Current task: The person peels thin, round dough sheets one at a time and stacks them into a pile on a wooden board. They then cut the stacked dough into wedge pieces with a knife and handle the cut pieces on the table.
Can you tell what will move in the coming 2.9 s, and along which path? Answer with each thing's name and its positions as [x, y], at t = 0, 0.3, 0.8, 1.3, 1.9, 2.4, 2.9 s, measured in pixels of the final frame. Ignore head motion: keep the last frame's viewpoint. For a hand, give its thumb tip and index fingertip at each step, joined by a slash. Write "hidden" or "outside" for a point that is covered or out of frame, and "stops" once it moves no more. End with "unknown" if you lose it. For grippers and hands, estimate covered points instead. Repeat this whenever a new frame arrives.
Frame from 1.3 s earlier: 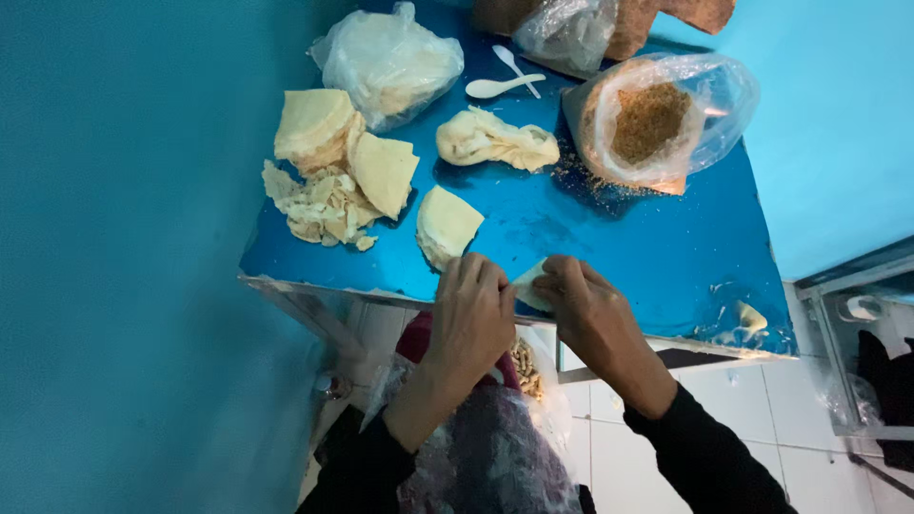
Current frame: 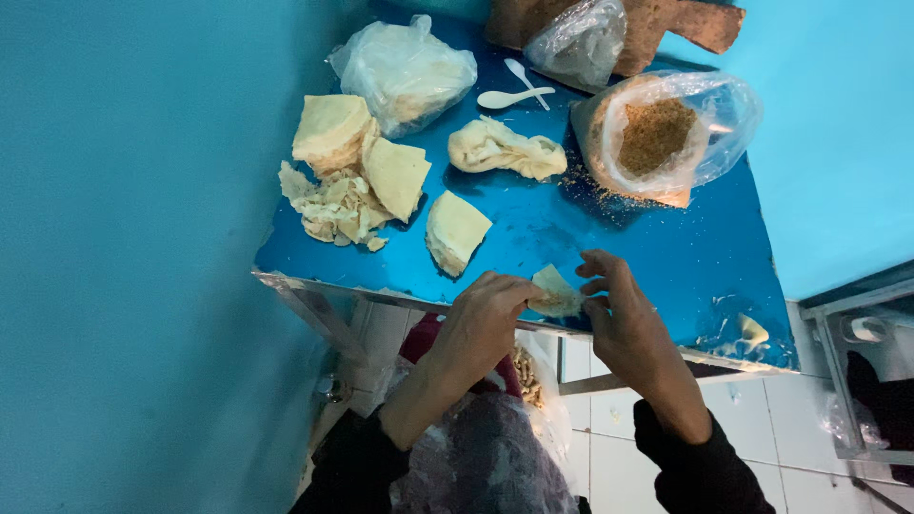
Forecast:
left hand: [522, 304]/[538, 292] [526, 304]/[537, 291] [517, 305]/[536, 292] [524, 301]/[538, 290] [534, 308]/[537, 298] [541, 284]/[537, 279] [536, 291]/[539, 285]
right hand: [585, 302]/[585, 258] [583, 299]/[583, 256] [574, 298]/[573, 256] [560, 316]/[555, 262] [567, 308]/[558, 265] [565, 286]/[554, 231] [561, 295]/[560, 249]

